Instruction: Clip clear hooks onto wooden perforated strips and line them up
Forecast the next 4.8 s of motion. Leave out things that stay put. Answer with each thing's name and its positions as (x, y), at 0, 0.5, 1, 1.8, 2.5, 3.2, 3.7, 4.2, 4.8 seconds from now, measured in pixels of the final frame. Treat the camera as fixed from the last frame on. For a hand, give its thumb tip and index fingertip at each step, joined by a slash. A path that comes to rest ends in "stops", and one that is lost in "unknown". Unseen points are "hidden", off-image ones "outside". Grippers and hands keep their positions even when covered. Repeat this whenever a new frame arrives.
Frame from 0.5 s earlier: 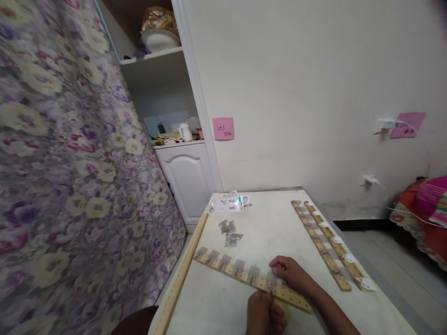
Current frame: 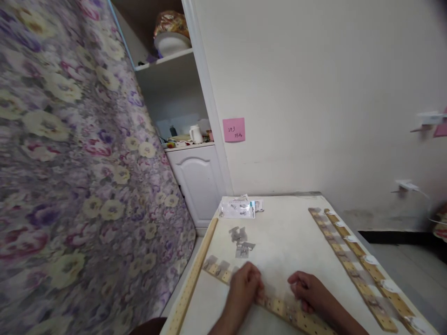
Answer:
clear adhesive hook: (242, 252) (244, 246) (245, 247) (290, 285) (311, 293) (327, 325) (322, 323) stops
left hand: (257, 277)/(261, 281) (243, 248)/(247, 250) (244, 251)/(246, 252) (291, 287)/(288, 287) (303, 302)/(303, 300) outside (323, 330)/outside stops
right hand: (291, 287)/(290, 286) (289, 282)/(290, 283) (289, 282)/(289, 281) (294, 276)/(292, 279) (316, 285)/(315, 285) (331, 313)/(330, 316) (325, 309)/(321, 307) stops

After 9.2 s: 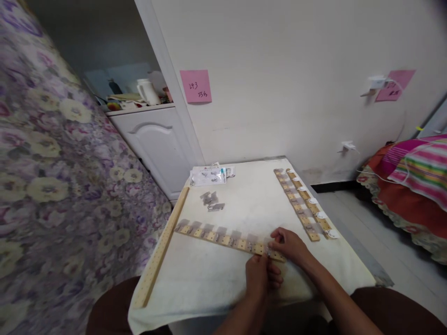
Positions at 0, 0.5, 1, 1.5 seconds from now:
left hand: (265, 252)/(270, 260) (264, 253)/(270, 262) (264, 253)/(270, 261) (260, 273)/(258, 276)
right hand: (272, 245)/(273, 239) (270, 248)/(272, 242) (271, 248)/(271, 241) (280, 264)/(282, 252)

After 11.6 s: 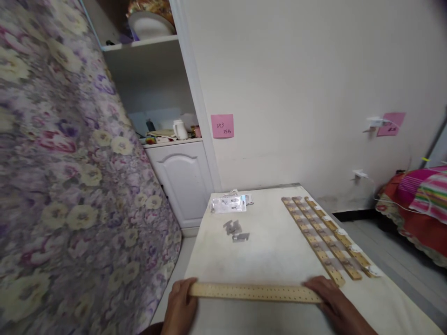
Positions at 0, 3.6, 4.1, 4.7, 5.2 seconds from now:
bare wooden perforated strip: (255, 292) hidden hidden (283, 304) (278, 308)
clear adhesive hook: (244, 236) (244, 236) (244, 240) (231, 273) (215, 305)
right hand: (320, 303)/(305, 287) (251, 247)/(250, 237) (249, 241)/(248, 239) (236, 271)/(239, 275) (224, 296)/(225, 305)

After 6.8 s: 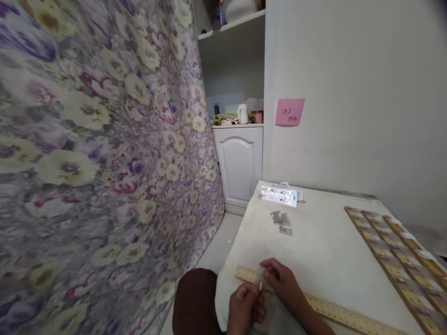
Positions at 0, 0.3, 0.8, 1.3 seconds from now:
clear adhesive hook: (261, 280) (248, 273) (243, 272) (243, 272)
left hand: (259, 283)/(258, 296) (247, 276)/(247, 291) (240, 276)/(241, 285) (240, 275)/(241, 285)
right hand: (266, 273)/(261, 267) (255, 267)/(249, 262) (249, 266)/(245, 261) (249, 265)/(245, 261)

